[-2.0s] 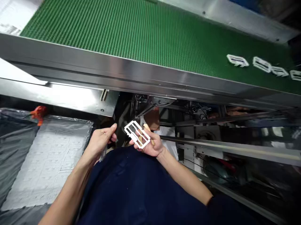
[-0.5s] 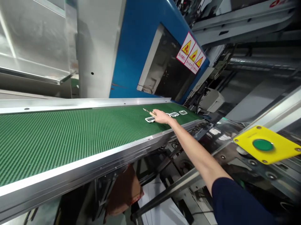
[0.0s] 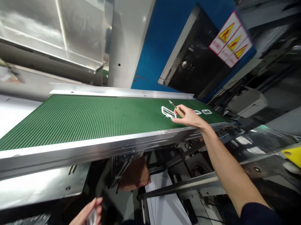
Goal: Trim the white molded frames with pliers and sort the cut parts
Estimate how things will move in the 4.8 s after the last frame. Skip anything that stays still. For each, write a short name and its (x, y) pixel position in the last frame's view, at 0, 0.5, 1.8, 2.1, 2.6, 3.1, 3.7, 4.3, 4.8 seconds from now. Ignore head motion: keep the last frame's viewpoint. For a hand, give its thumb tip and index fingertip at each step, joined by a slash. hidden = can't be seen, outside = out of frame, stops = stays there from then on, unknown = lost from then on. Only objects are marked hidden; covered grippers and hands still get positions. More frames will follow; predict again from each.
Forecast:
pliers with beige handles: (178, 109) (119, 200) (112, 198) (111, 199) (107, 206) outside outside outside outside
stack of white molded frames: (92, 218) outside outside outside (66, 224) outside outside outside outside
white molded frame: (168, 113) (102, 214) outside outside outside outside outside outside outside
left hand: (104, 182)/(108, 180) (97, 214)/(101, 222) (85, 210)/(86, 211) (87, 212)/(85, 218) (86, 217)/(82, 224) outside outside outside outside
right hand: (173, 120)/(174, 112) (121, 208)/(112, 196) (101, 224)/(106, 217) outside/(106, 217) outside outside/(111, 223) outside outside (122, 224)/outside

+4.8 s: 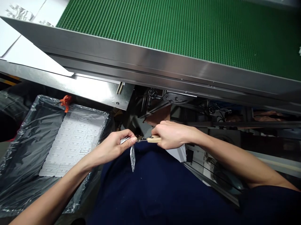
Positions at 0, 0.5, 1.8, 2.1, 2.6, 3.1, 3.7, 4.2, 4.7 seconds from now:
pliers with beige handles: (150, 139) (154, 135) (151, 129) (141, 132) (163, 128) (161, 128) (157, 130) (149, 129) (133, 132)
stack of white molded frames: (125, 141) (119, 150) (119, 149) (126, 145) (122, 143) (127, 141) (127, 142) (127, 136) (122, 133)
white molded frame: (133, 157) (126, 146) (123, 148) (133, 134) (151, 128) (149, 128) (147, 130) (136, 128) (124, 132)
left hand: (136, 141)/(134, 143) (126, 131)/(136, 131) (123, 129)/(137, 133) (133, 122)/(134, 126) (131, 122)/(131, 121) (138, 123)/(139, 124) (138, 124)/(139, 126) (124, 115)/(132, 118) (116, 118)/(125, 120)
right hand: (161, 141)/(162, 143) (158, 138)/(157, 135) (149, 135)/(153, 136) (133, 141)/(139, 136) (160, 124)/(153, 130) (158, 123)/(151, 131) (155, 125)/(148, 132) (138, 137)/(143, 131) (122, 143)/(129, 133)

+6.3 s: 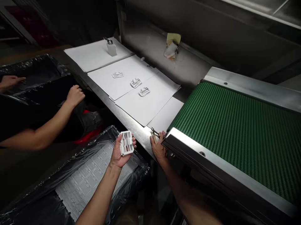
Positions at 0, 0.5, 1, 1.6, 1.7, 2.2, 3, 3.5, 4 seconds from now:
stack of white molded frames: (126, 143) (137, 132) (148, 108) (149, 103) (149, 103) (150, 99) stops
left hand: (123, 136)/(132, 135) (135, 123)/(143, 124) (154, 107)/(150, 107) (159, 97)/(155, 93) (160, 95)/(155, 92) (104, 185)/(105, 181) (124, 172)/(122, 172) (118, 191)/(117, 187) (119, 192)/(119, 189)

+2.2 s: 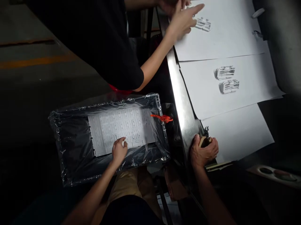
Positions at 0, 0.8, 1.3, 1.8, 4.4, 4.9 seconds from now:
left hand: (127, 142)/(128, 139) (140, 139)/(138, 137) (130, 149)/(130, 145) (130, 150)/(130, 147) unknown

